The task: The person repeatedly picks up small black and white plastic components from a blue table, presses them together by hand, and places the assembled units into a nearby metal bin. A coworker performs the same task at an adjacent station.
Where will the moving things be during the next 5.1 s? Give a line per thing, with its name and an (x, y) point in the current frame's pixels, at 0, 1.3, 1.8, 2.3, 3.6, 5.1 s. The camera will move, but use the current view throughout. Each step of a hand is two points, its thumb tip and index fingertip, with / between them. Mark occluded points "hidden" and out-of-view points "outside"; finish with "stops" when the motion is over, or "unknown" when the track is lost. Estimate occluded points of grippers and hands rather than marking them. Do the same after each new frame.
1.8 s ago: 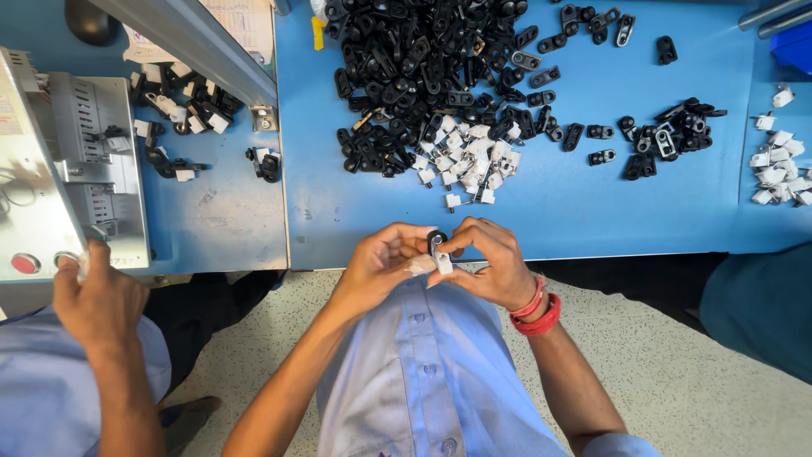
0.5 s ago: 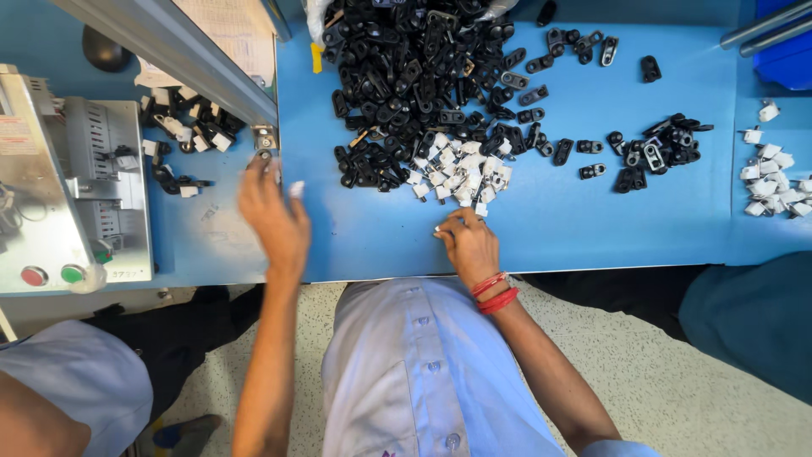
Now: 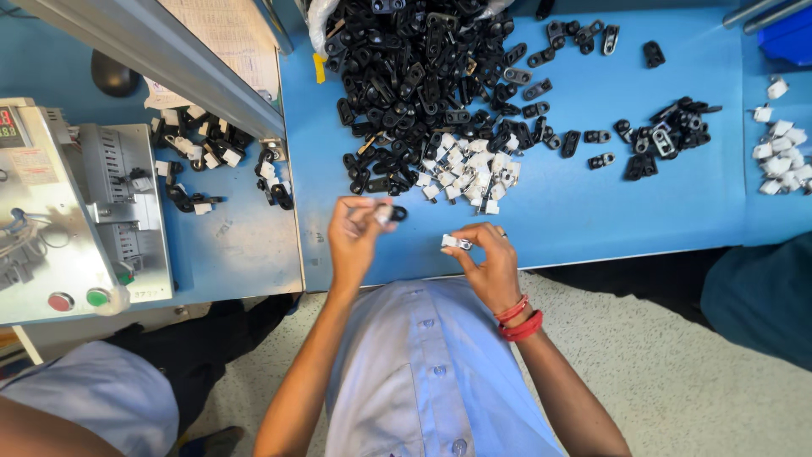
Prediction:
black oblong plastic piece: (397, 213) (443, 252) (446, 259) (453, 252) (492, 251) (250, 209)
small white plastic block: (453, 241) (449, 270) (458, 266) (471, 264) (500, 276) (268, 214)
left hand: (383, 212)/(375, 201) (431, 265)/(435, 248) (435, 269)/(445, 259) (431, 263)/(437, 249) (455, 267)/(464, 251) (276, 205)/(238, 183)
right hand: (447, 250)/(456, 238) (441, 277)/(456, 250) (448, 272)/(478, 243) (453, 257)/(485, 243) (458, 297)/(483, 261) (770, 323)/(744, 279)

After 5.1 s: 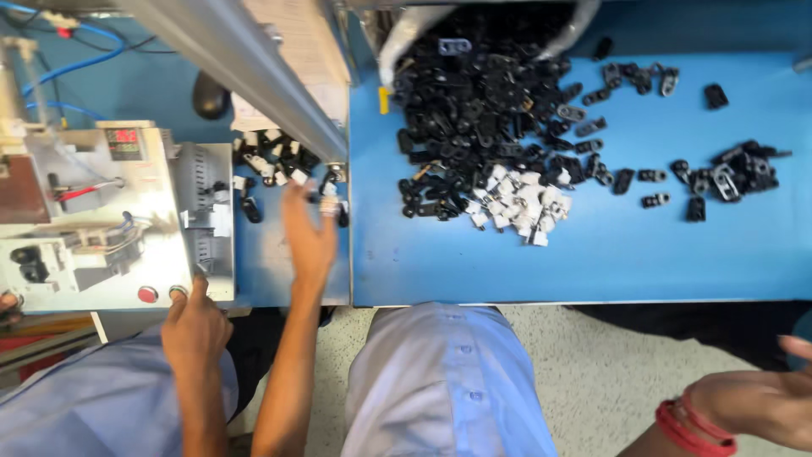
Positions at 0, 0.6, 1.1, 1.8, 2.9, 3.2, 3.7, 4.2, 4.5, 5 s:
black oblong plastic piece: (316, 198) (324, 182) (324, 182) (324, 182) (324, 182) hidden hidden hidden hidden hidden
small white plastic block: (330, 203) (312, 180) (312, 180) (312, 180) (312, 180) hidden hidden hidden hidden hidden
black oblong plastic piece: hidden hidden (381, 207) (452, 265) (454, 267) (479, 267) (478, 274) (446, 274) (448, 289) (478, 271)
small white plastic block: hidden (482, 221) (465, 238) (469, 257) (467, 274) (482, 279) (491, 283) (466, 292) (458, 317) (479, 296)
left hand: (332, 204)/(304, 181) (367, 206)/(355, 185) (386, 217)/(381, 205) (443, 270)/(447, 253) (452, 282)/(447, 264) (471, 278)/(472, 281) (465, 289)/(467, 288) (444, 285)/(446, 277) (442, 303)/(448, 288) (460, 291)/(467, 269)
right hand: outside/(810, 335) (603, 238)/(604, 225) (461, 246)/(463, 230) (464, 266)/(476, 244) (470, 289)/(474, 258) (473, 289)/(497, 276) (475, 289)/(506, 276) (452, 307)/(480, 286) (446, 341)/(464, 302) (456, 324)/(488, 285)

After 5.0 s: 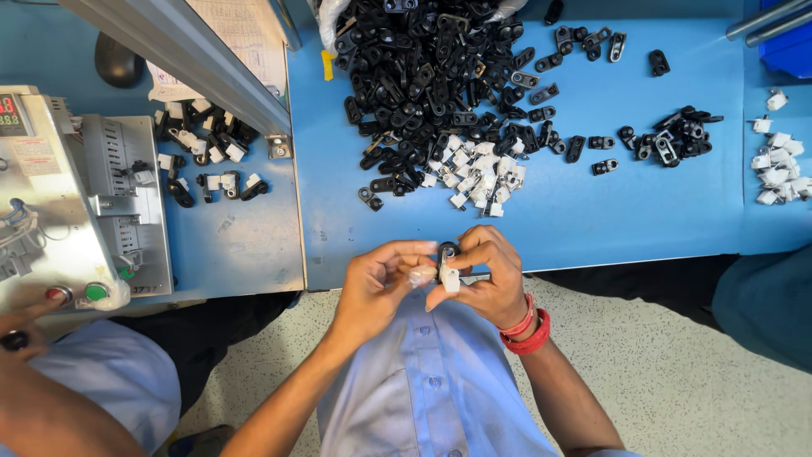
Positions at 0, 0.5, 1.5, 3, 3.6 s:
black oblong plastic piece: (448, 253) (375, 228) (263, 167) stops
small white plastic block: (450, 278) (391, 221) (249, 164) stops
black oblong plastic piece: (370, 199) (370, 199) (397, 232) (415, 253) (458, 257)
small white plastic block: (496, 209) (496, 209) (476, 226) (429, 251) (456, 266)
left hand: (426, 272)/(432, 248) (365, 239)/(369, 217) (385, 231)/(383, 215) (417, 265)/(403, 248) (417, 273)/(425, 263)
right hand: (426, 305)/(456, 263) (438, 256)/(444, 217) (473, 235)/(469, 216) (432, 262)/(426, 233) (437, 278)/(469, 260)

